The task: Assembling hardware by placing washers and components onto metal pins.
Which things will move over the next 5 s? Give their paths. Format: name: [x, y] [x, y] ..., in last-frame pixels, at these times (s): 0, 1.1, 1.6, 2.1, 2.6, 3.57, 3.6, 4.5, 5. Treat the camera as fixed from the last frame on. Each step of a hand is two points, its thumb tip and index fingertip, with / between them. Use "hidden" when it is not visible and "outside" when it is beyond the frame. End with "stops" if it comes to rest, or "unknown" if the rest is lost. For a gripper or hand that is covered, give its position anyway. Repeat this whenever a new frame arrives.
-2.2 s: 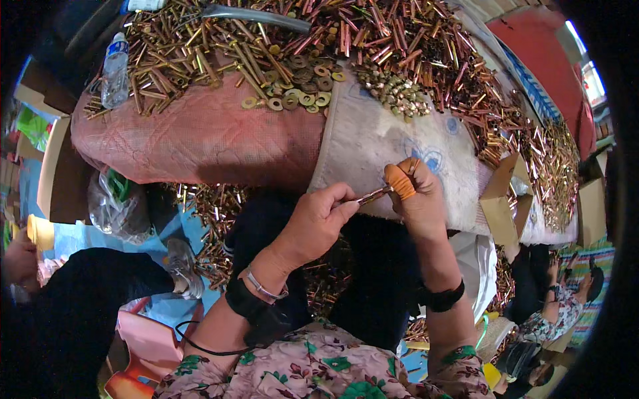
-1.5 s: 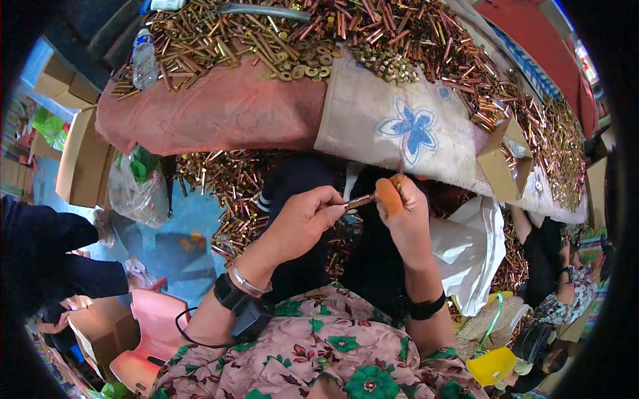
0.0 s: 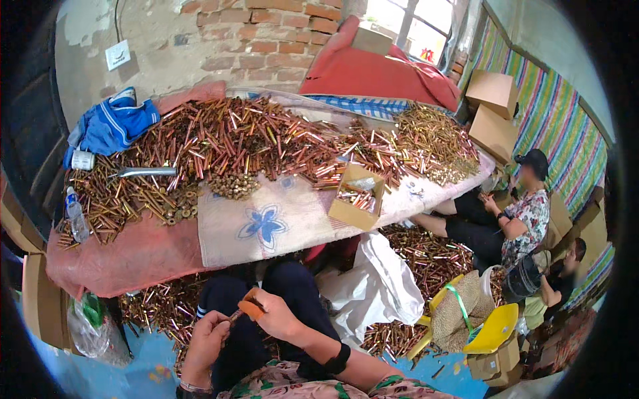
long brass bolt: hidden hidden hidden hidden hidden [151, 203] [147, 203] [167, 232] [194, 204]
left hand: [228, 323]/[231, 325] [151, 262]/[144, 255] [137, 207]/[118, 216] [143, 218]/[133, 215] [156, 222]/[153, 210] [147, 213]/[147, 210] [145, 213]/[146, 211] [170, 242]/[174, 238] [197, 213]/[199, 213]
right hand: [241, 303]/[245, 301] [267, 260]/[264, 258] [261, 267]/[260, 262] [261, 268]/[259, 263] [259, 268]/[257, 263] [209, 228]/[208, 223] [206, 226]/[204, 222] [179, 225]/[180, 216] [203, 217]/[204, 209]

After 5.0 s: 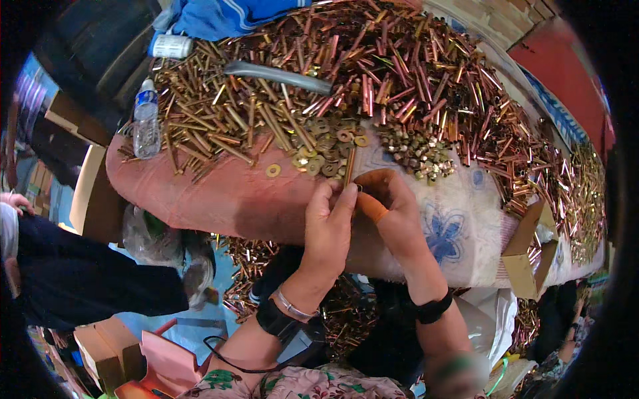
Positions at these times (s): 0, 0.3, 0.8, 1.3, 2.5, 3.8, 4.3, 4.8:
long brass bolt: [349, 169] [381, 164] [389, 170] [401, 180] [402, 184] [403, 188] [304, 159] [301, 158]
small shiny metal nut: hidden hidden [396, 191] [405, 190] [419, 188] hidden hidden hidden
left hand: [351, 187]/[354, 186] [383, 178]/[384, 182] [385, 188]/[386, 188] [394, 201]/[393, 190] [392, 204]/[393, 194] [396, 204]/[398, 202] [307, 179]/[313, 173] [304, 177]/[312, 172]
right hand: [357, 196]/[362, 181] [386, 192]/[395, 177] [398, 200]/[403, 184] [405, 198]/[410, 182] [419, 196]/[426, 184] [412, 198]/[418, 186] [344, 178]/[353, 169] [337, 175]/[349, 163]

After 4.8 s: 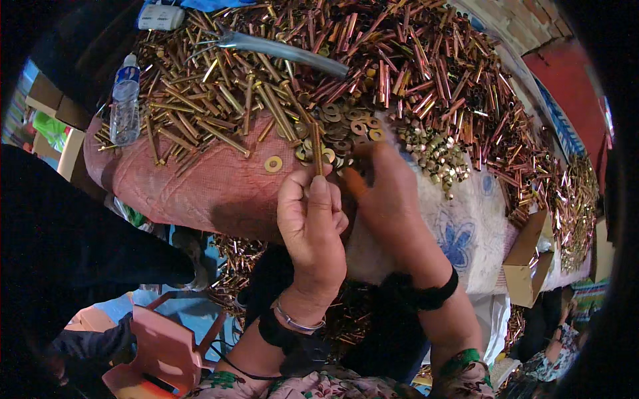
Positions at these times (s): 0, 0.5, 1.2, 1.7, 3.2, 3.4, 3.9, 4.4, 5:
long brass bolt: [318, 153] [402, 188] [415, 189] [420, 188] [418, 189] [418, 189] [429, 198] [429, 203] [433, 212]
left hand: [320, 177]/[329, 170] [388, 208]/[392, 208] [405, 205]/[402, 207] [407, 205]/[403, 214] [407, 206]/[402, 214] [408, 208]/[405, 213] [416, 217]/[415, 215] [417, 221]/[420, 213] [418, 227]/[422, 224]
right hand: [351, 172]/[365, 159] [429, 175]/[419, 166] [453, 186]/[449, 179] [509, 178]/[517, 171] [504, 207]/[507, 202] [486, 216]/[495, 211] [480, 219]/[485, 212] [467, 201]/[479, 190] [486, 193]/[485, 177]

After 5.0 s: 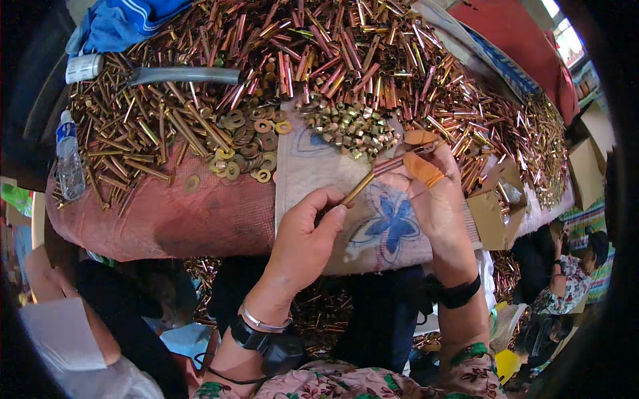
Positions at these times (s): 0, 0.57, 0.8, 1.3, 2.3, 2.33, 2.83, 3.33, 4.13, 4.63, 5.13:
long brass bolt: [356, 190] [338, 193] [321, 173] [268, 167] [277, 167] [277, 164] [293, 173] [350, 289] [352, 350] [348, 359] [340, 364]
copper-coloured sleeve tube: [399, 161] [352, 180] [325, 166] [268, 162] [276, 160] [276, 158] [293, 165] [352, 287] [354, 349] [350, 358] [342, 363]
small brass cone nut: hidden hidden hidden hidden hidden hidden [360, 186] [380, 278] hidden hidden hidden
left hand: [343, 209]/[349, 204] [334, 197]/[340, 189] [313, 193]/[320, 189] [270, 186]/[271, 182] [277, 183]/[285, 180] [276, 183]/[286, 180] [287, 190]/[304, 187] [340, 299]/[346, 297] [342, 361]/[342, 357] [334, 366]/[335, 362] [330, 371]/[330, 367]
right hand: [413, 155]/[409, 138] [340, 199]/[340, 176] [341, 158]/[337, 133] [285, 135]/[295, 122] [361, 157]/[363, 147] [362, 158]/[364, 148] [361, 190]/[360, 179] [385, 283]/[383, 265] [373, 339]/[373, 329] [366, 351]/[366, 345] [362, 357]/[362, 355]

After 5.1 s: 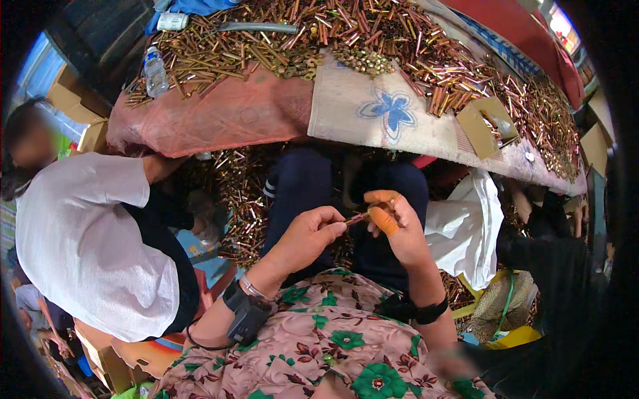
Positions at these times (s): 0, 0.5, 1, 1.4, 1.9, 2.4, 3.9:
long brass bolt: [354, 219] [356, 219] [339, 209] [256, 174] hidden hidden hidden
copper-coloured sleeve tube: [356, 218] [357, 218] [340, 209] [256, 171] hidden hidden hidden
left hand: [344, 228]/[345, 229] [344, 227]/[343, 229] [325, 216]/[326, 217] [260, 184]/[255, 179] [214, 95]/[194, 85] [236, 79]/[208, 76] [259, 69]/[267, 61]
right hand: [374, 209]/[374, 210] [371, 206]/[370, 204] [351, 196]/[348, 195] [352, 181]/[347, 177] [376, 115]/[376, 109] [368, 104]/[366, 97] [368, 105]/[364, 96]

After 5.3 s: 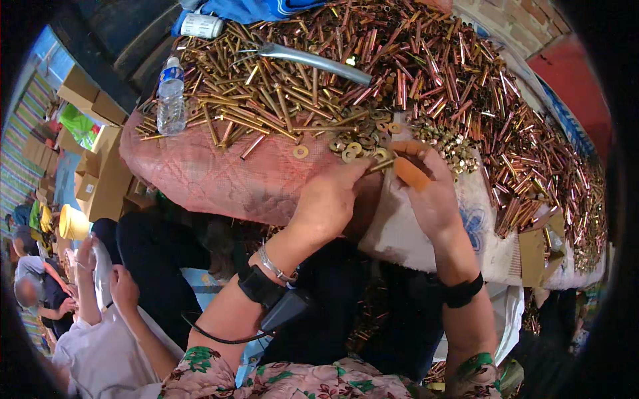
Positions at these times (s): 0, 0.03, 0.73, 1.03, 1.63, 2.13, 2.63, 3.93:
long brass bolt: [379, 167] [380, 167] [370, 184] [371, 176] [312, 160] [301, 172] [307, 169] [307, 169]
long dark brass bolt: [324, 129] [324, 129] [324, 129] [324, 129] [324, 129] [323, 139] [324, 176] [335, 182]
left hand: [347, 182]/[363, 158] [348, 184]/[364, 159] [365, 199]/[370, 174] [357, 196]/[368, 177] [317, 175]/[325, 176] [327, 183]/[330, 178] stops
right hand: [396, 167]/[395, 151] [397, 168]/[395, 151] [381, 184]/[381, 176] [362, 187]/[362, 184] [362, 138]/[361, 126] [358, 136]/[355, 128] [353, 179]/[358, 169] [336, 179]/[339, 180]

